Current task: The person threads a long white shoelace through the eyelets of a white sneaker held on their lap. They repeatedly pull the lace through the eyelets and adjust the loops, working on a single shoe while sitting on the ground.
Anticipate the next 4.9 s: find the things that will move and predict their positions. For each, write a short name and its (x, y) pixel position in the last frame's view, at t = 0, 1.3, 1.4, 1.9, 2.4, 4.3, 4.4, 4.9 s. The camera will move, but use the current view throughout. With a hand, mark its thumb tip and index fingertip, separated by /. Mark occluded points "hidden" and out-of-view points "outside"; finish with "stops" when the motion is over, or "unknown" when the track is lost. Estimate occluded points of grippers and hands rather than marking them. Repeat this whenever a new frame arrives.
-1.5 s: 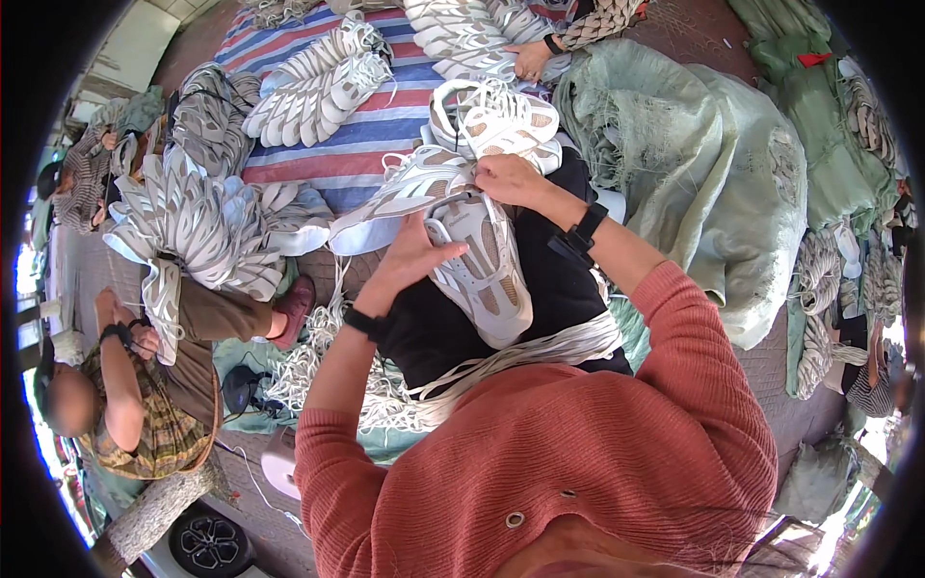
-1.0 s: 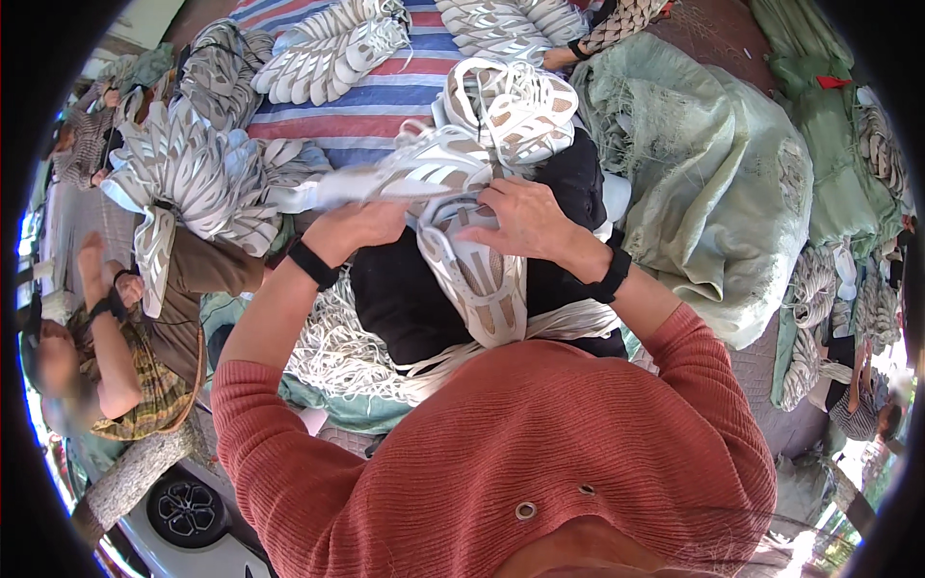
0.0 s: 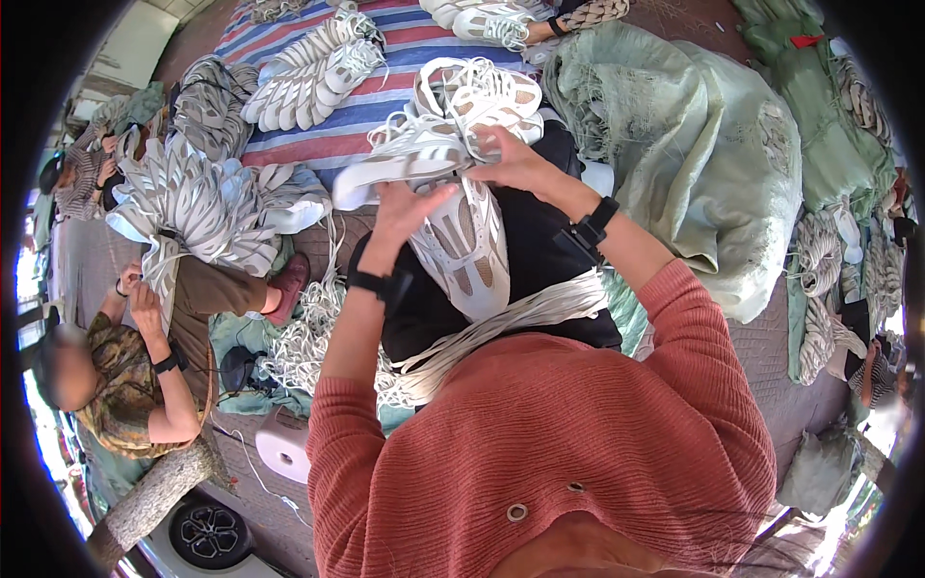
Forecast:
laced white sneaker upper with pale blue lining: (402, 165) (397, 196) stops
long white shoelace: hidden hidden hidden (515, 303) (500, 232) (467, 260) stops
left hand: (453, 186)/(437, 166) (442, 209)/(417, 193) (429, 213)/(406, 203) (500, 310)/(500, 295) (355, 318)/(355, 329) (468, 271)/(467, 276) (469, 274)/(467, 280) (463, 260)/(448, 266)
right hand: (474, 153)/(475, 141) (472, 175)/(475, 163) (493, 213)/(497, 202) (533, 293)/(533, 289) (668, 156)/(663, 155) (473, 265)/(470, 260) (482, 271)/(479, 267) (493, 255)/(494, 250)

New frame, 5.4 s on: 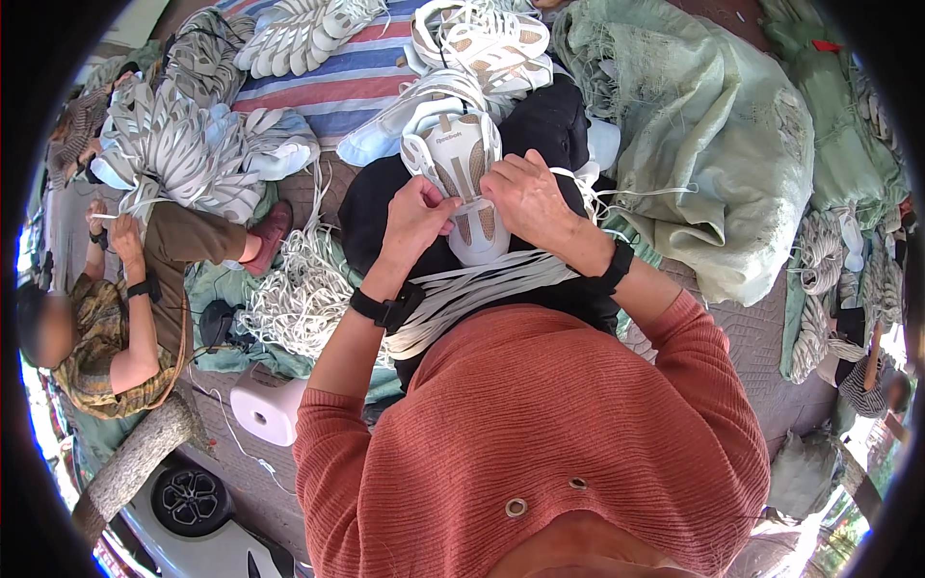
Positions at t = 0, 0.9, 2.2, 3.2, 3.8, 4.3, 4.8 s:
long white shoelace: (470, 205) (470, 201) (472, 199) (468, 206) (448, 206) stops
left hand: (458, 200)/(440, 205) (456, 202)/(438, 204) (132, 390)/(138, 402) (425, 66)/(444, 78) (370, 73)/(392, 76) (378, 51)/(396, 51) (369, 35)/(396, 27)
right hand: (497, 192)/(496, 192) (483, 199)/(484, 194) (636, 166)/(630, 157) (437, 88)/(451, 68) outside (388, 42)/(382, 43) (377, 29)/(375, 23)

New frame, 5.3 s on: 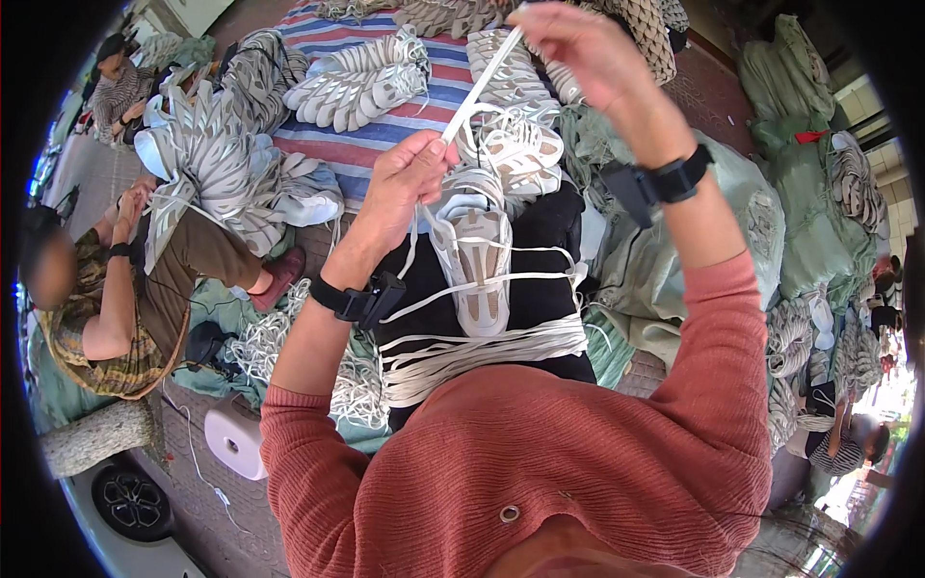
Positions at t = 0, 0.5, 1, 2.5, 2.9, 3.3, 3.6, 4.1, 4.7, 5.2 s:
long white shoelace: (474, 283) (460, 240) (447, 200) (420, 228) (383, 253) (383, 269) (397, 273) (372, 275) (495, 285) (499, 291)
right hand: (535, 13)/(523, 14) (529, 96)/(510, 90) (485, 266)/(478, 269) (478, 294)/(471, 282) (516, 275)/(526, 211) (601, 201)/(577, 184) (459, 280)/(445, 247) (452, 299)/(451, 287) (809, 202)/(799, 179) (728, 167)/(711, 174)

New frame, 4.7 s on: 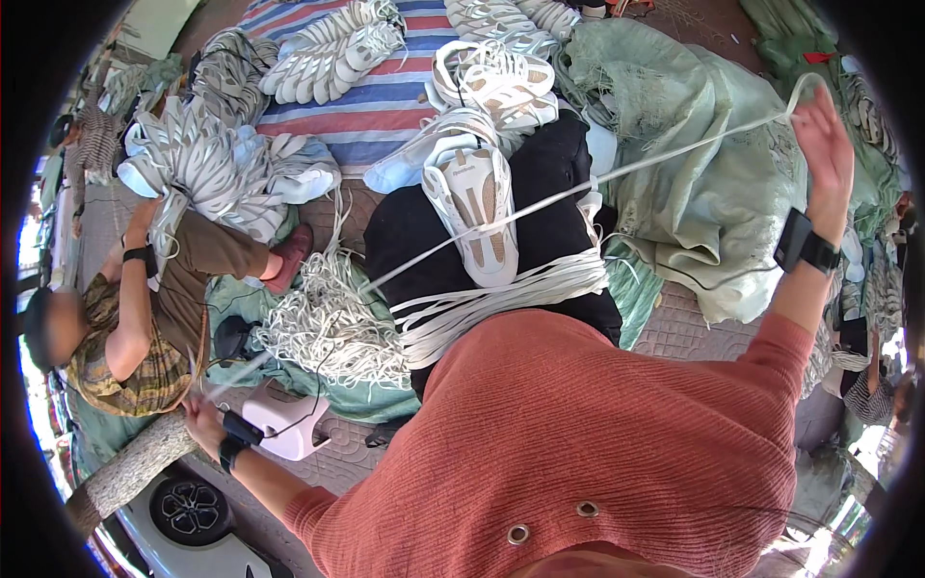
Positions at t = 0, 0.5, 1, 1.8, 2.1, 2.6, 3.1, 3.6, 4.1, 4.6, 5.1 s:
long white shoelace: (480, 230) (481, 236) (447, 258) (522, 237) (521, 240) (508, 234) (449, 249) (449, 215) (499, 233) (486, 232) (473, 244)
left hand: (184, 392)/(186, 393) (212, 210)/(208, 197) (299, 111)/(352, 106) (274, 278)/(288, 282) (386, 383)/(363, 338) (344, 276)/(345, 270) (422, 248)/(427, 262) (240, 344)/(248, 343) (217, 397)/(225, 392) (351, 263)/(361, 252) (455, 248)/(452, 251)
right hand: (831, 113)/(816, 87) (731, 64)/(714, 75) (360, 171)/(349, 155) (842, 200)/(829, 188) (790, 211)/(788, 220) (631, 146)/(627, 170) (446, 227)/(437, 236) (507, 178)/(513, 197) (548, 178)/(531, 193) (538, 177)/(524, 173) (479, 225)/(477, 232)

